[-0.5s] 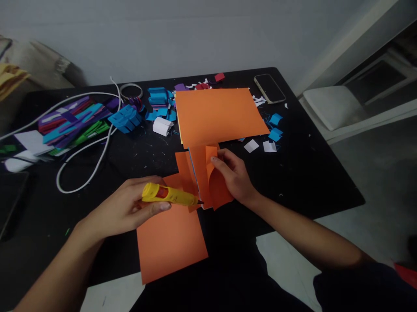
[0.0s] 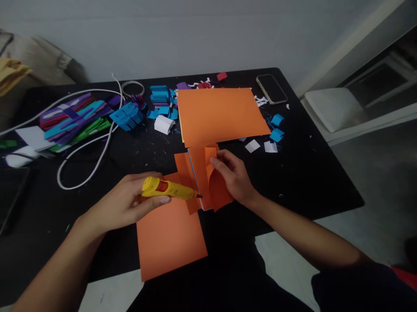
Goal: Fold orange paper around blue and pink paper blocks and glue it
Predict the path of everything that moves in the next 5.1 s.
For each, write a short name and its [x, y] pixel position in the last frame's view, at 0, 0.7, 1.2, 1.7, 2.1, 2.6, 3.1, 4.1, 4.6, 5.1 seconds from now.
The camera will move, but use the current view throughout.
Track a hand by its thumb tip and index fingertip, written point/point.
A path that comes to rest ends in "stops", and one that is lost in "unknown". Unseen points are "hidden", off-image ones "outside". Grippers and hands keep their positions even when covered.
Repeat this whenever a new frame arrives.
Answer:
yellow hot glue gun: [166, 188] [153, 174] [145, 167] [133, 155] [138, 158] [131, 159] stops
orange paper packet with white, blue and pink paper blocks: [203, 179] [202, 183] [202, 185] [201, 185] [201, 185] [203, 188] [202, 191] [202, 196] [188, 153] [190, 156]
left hand: [168, 195]/[162, 198] [158, 181]/[153, 185] [151, 173]/[145, 178] [131, 162]/[134, 150] [129, 167]/[132, 151] [181, 156]/[183, 155] [184, 164]/[181, 164] [188, 173]/[177, 172] [163, 157]/[162, 152] [161, 162]/[166, 158]
right hand: [211, 158]/[210, 161] [208, 162]/[209, 166] [207, 164]/[208, 169] [207, 165]/[207, 168] [208, 165]/[207, 167] [206, 172]/[207, 169] [201, 176]/[206, 161] [197, 184]/[199, 160] [213, 160]/[221, 133] [214, 170]/[215, 152]

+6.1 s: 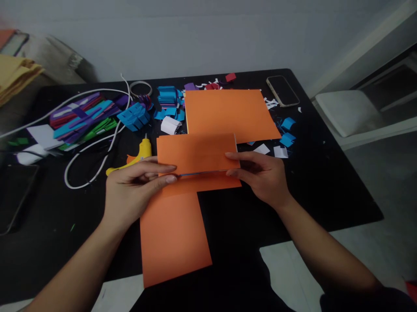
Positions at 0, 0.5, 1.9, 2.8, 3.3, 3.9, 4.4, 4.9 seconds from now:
orange paper packet with white, blue and pink paper blocks: [198, 163] [198, 163] [193, 154] [194, 160] [203, 171] stops
left hand: [175, 176]/[172, 166] [176, 177]/[171, 167] [167, 165]/[158, 157] [171, 169]/[163, 161] [192, 180]/[187, 175] [186, 182]/[194, 169] [196, 186]/[201, 166] [203, 199]/[203, 170]
right hand: [224, 172]/[228, 156] [224, 171]/[228, 155] [257, 142]/[257, 144] [280, 148]/[264, 161] [219, 173]/[212, 176] [216, 181]/[205, 180] [224, 188]/[209, 175] [225, 188]/[210, 173]

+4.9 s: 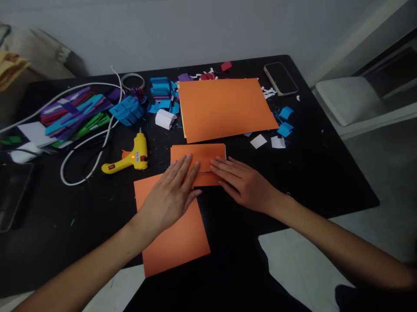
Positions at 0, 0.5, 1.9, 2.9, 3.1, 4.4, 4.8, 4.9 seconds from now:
left hand: [201, 191]/[200, 163] [202, 193]/[200, 164] [142, 154]/[145, 158] [126, 161]/[123, 161] [123, 160]/[131, 159] [10, 171]/[41, 202] [154, 171]/[154, 172] [144, 160]/[143, 176]
right hand: [222, 180]/[206, 166] [222, 179]/[206, 168] [245, 150]/[246, 158] [229, 173]/[229, 175] [227, 172]/[223, 174] [211, 175]/[207, 178] [223, 157]/[215, 188] [225, 153]/[221, 177]

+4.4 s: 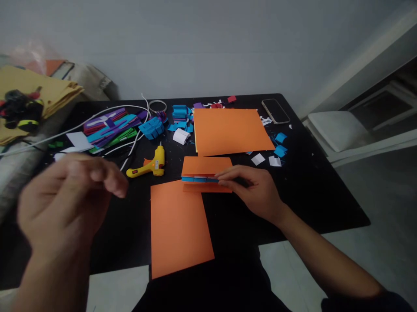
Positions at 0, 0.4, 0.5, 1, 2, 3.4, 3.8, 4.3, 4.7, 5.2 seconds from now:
orange paper packet with white, blue and pink paper blocks: [207, 174] [207, 174] [207, 174] [206, 174] [206, 175] [205, 184] [201, 185] [200, 186] [200, 187] [204, 195]
left hand: [107, 162]/[108, 186] [176, 175]/[175, 176] [170, 165]/[166, 179] [190, 178]/[197, 175] [192, 175]/[194, 173] [189, 172]/[183, 154] [200, 179]/[203, 176] [203, 183]/[203, 180] [200, 191]/[201, 185] [198, 180]/[194, 174]
right hand: [220, 181]/[218, 183] [232, 166]/[224, 190] [233, 164]/[228, 183] [221, 177]/[212, 179] [216, 167]/[209, 165] [216, 183]/[207, 169] [214, 179]/[205, 170] [209, 182]/[202, 174] [211, 188]/[205, 178] [206, 195]/[201, 184]

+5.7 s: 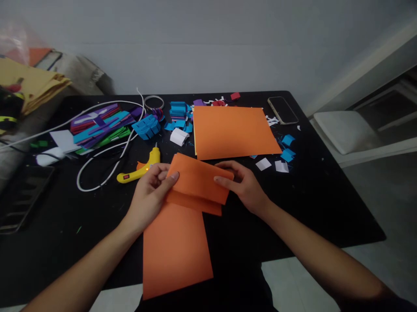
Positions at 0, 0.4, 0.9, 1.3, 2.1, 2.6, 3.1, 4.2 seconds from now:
orange paper packet with white, blue and pink paper blocks: [198, 184] [198, 179] [198, 180] [201, 171] [215, 192] [215, 201] stops
left hand: [181, 173]/[177, 172] [178, 171]/[175, 162] [179, 171]/[181, 164] [179, 178]/[177, 177] [188, 206]/[196, 200] [174, 206]/[185, 185] [202, 208]/[210, 188] [191, 209]/[195, 183]
right hand: [213, 179]/[215, 168] [220, 170]/[223, 158] [220, 174]/[221, 161] [230, 173]/[227, 170] [239, 195]/[239, 169] [257, 216]/[243, 198] [240, 211]/[232, 205] [235, 209]/[231, 198]

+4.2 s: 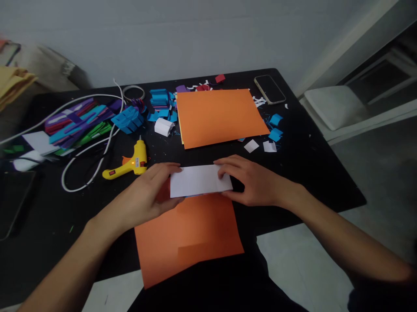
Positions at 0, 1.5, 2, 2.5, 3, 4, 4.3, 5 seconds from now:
orange paper packet with white, blue and pink paper blocks: [201, 188] [202, 188] [203, 190] [202, 189] [200, 189] [201, 189] [201, 189] [198, 177]
left hand: [181, 197]/[182, 171] [166, 187]/[184, 177] [181, 200]/[185, 183] [184, 198]/[183, 183] [186, 199]/[186, 184] [169, 205]/[186, 192] [170, 207]/[185, 192] [181, 195]/[178, 192]
right hand: [225, 192]/[219, 183] [234, 171]/[221, 170] [223, 198]/[219, 180] [222, 191]/[219, 182] [223, 192]/[218, 192] [239, 207]/[216, 188] [236, 204]/[216, 188] [223, 185]/[221, 184]

